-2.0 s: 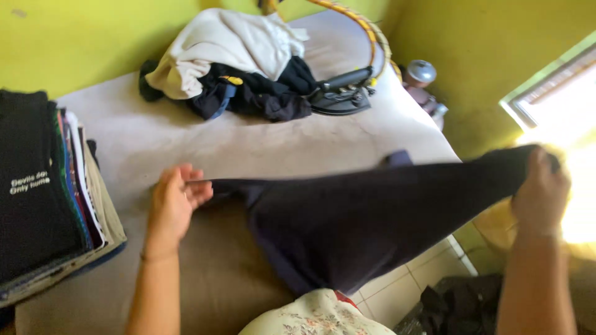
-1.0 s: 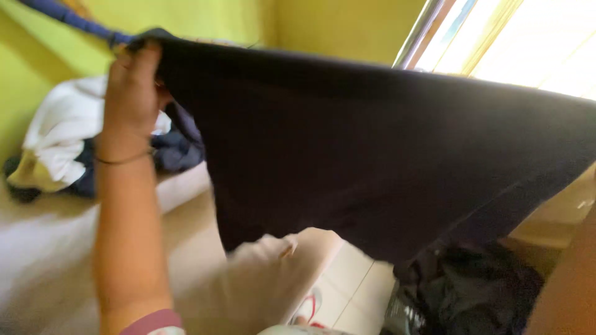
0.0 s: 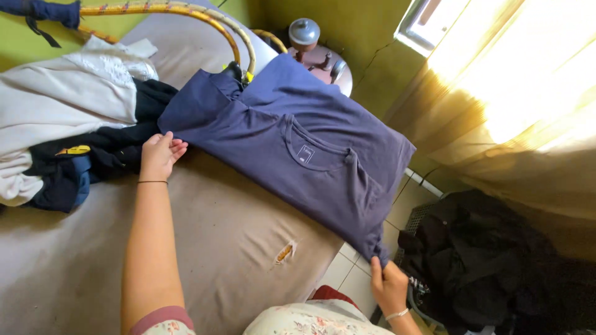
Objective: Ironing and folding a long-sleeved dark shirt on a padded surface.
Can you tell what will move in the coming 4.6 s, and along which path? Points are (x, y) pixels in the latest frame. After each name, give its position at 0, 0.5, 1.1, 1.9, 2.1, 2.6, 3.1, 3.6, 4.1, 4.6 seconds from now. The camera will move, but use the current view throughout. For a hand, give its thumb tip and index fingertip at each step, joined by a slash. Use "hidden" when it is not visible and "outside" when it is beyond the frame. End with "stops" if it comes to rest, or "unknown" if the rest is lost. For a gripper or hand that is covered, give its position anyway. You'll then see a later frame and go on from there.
navy long-sleeved shirt: (298, 149) (311, 162) (293, 183) (231, 259) (231, 263) (236, 252) (240, 254) (220, 265) (222, 245) (212, 236)
left hand: (170, 132)/(171, 140) (279, 142)/(281, 138) (182, 220)/(188, 216) outside outside outside outside (100, 322)/(67, 324) (63, 283)/(57, 284) (74, 200)/(73, 200)
right hand: (372, 259)/(379, 269) (358, 194)/(361, 186) (279, 304)/(283, 297) (256, 283)/(257, 271) (316, 215)/(320, 196) (347, 193)/(365, 192) (356, 197)/(364, 191) (242, 129)/(235, 113) (204, 102)/(200, 93) (224, 135)/(224, 131)

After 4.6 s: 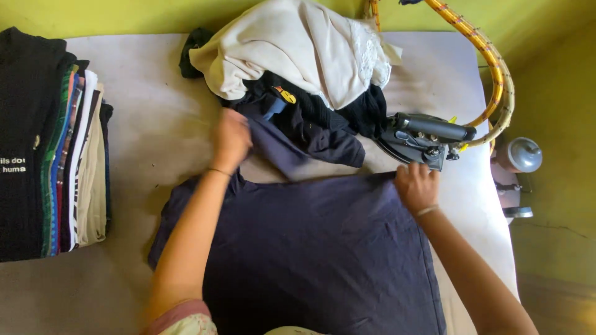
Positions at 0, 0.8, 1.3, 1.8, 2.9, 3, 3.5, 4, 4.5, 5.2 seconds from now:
navy long-sleeved shirt: (312, 247) (307, 252) (307, 259) (317, 250) (312, 257) (316, 250) (327, 239) (328, 277) (327, 244) (320, 249)
left hand: (249, 128)/(247, 127) (183, 181)/(176, 183) (170, 236)/(162, 237) outside/(204, 320) outside outside outside outside (196, 306)/(186, 310) outside
right hand: (398, 178)/(401, 174) (413, 170)/(418, 171) (396, 254)/(408, 231) (409, 289)/(419, 260) outside outside outside (462, 266)/(458, 264) (448, 271)/(456, 275) (458, 289)/(466, 289)

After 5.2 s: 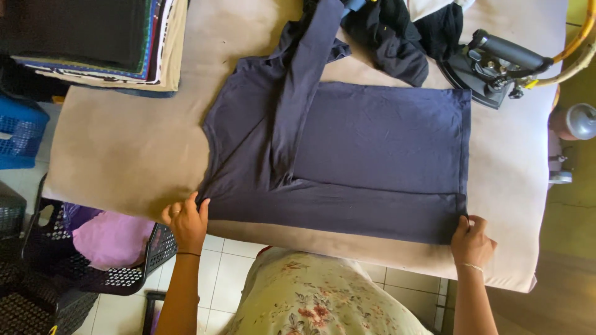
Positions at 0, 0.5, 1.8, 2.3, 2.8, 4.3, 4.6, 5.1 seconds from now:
navy long-sleeved shirt: (340, 158) (339, 157) (318, 159) (325, 163) (329, 163) (332, 175) (335, 172) (328, 174)
left hand: (207, 201)/(194, 194) (306, 202)/(304, 188) (218, 233)/(209, 233) (214, 227)/(201, 225) (275, 216)/(244, 200) (239, 162)/(251, 154) (243, 158)/(250, 157) (250, 148)/(250, 156)
right hand: (464, 218)/(471, 221) (464, 219)/(479, 218) (330, 25)/(351, 32) (351, 12)/(358, 13) outside (281, 221)/(279, 208) (285, 214)/(280, 203) (229, 247)/(229, 233)

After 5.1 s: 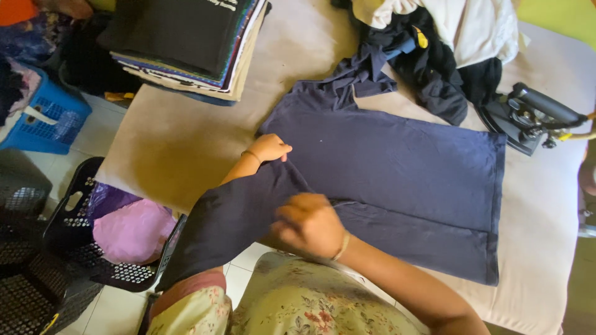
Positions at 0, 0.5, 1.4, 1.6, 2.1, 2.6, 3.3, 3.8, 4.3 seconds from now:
navy long-sleeved shirt: (368, 181) (375, 179) (372, 173) (374, 174) (373, 170) (374, 170) (373, 174) (374, 175) (369, 185)
left hand: (293, 149)/(290, 157) (295, 156)/(283, 159) (300, 215)/(311, 196) (304, 216)/(314, 200) (315, 192)/(295, 165) (310, 175)/(288, 149) (314, 73)/(309, 72) (270, 139)/(268, 134) (271, 171)/(267, 165)
right hand: (279, 228)/(282, 215) (323, 214)/(309, 203) (411, 211)/(422, 218) (428, 220)/(435, 229) (433, 225)/(436, 232) (382, 221)/(399, 194) (481, 137)/(476, 134) (509, 200)/(508, 193) (471, 195)/(481, 179)

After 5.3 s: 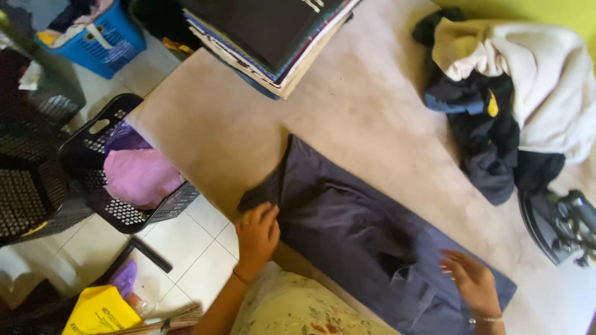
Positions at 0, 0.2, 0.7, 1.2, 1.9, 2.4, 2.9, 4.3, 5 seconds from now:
navy long-sleeved shirt: (368, 242) (378, 247) (373, 246) (371, 240) (370, 237) (361, 226) (353, 226) (353, 229) (372, 219)
left hand: (278, 218)/(279, 205) (297, 158)/(289, 144) (301, 123)/(299, 121) (248, 179)/(240, 186) (300, 127)/(294, 118) (300, 150)/(305, 137) (302, 159)/(305, 132) (284, 180)/(283, 165) (320, 202)/(318, 182)
right hand: (449, 261)/(442, 256) (477, 272)/(486, 268) (459, 269)/(489, 260) (423, 267)/(434, 265) (385, 254)/(404, 260) (386, 261)/(402, 268) (409, 289)/(414, 277) (313, 73)/(323, 61) (441, 210)/(445, 195)

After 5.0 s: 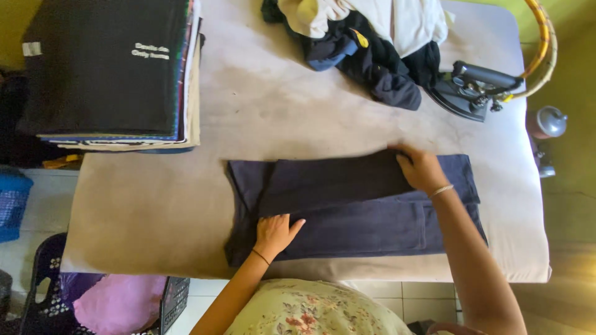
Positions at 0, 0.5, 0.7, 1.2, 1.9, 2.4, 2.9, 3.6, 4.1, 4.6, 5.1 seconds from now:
navy long-sleeved shirt: (354, 207) (358, 201) (357, 204) (357, 204) (342, 205) (294, 201) (302, 199) (292, 207) (293, 218) stops
black steam iron with hoses: (470, 91) (470, 91) (470, 91) (470, 91) (470, 91) (470, 91) (470, 91) (470, 91) (471, 92) (394, 148) (207, 209)
left hand: (304, 221)/(290, 206) (297, 230)/(289, 217) (307, 198)/(305, 181) (310, 203)/(300, 173) (451, 178)/(450, 173) (234, 198)/(238, 198) (243, 200)/(238, 203) (236, 205)/(230, 206) (330, 182)/(312, 163) (253, 205)/(226, 200) (233, 260)/(230, 267)
right hand: (395, 157)/(389, 144) (404, 175)/(405, 160) (367, 190)/(368, 174) (443, 198)/(473, 180) (351, 222)/(346, 215) (328, 218)/(332, 215) (333, 252)/(338, 234) (323, 190)/(337, 156) (449, 83)/(467, 65) (376, 142)/(382, 131) (219, 205)/(232, 182)

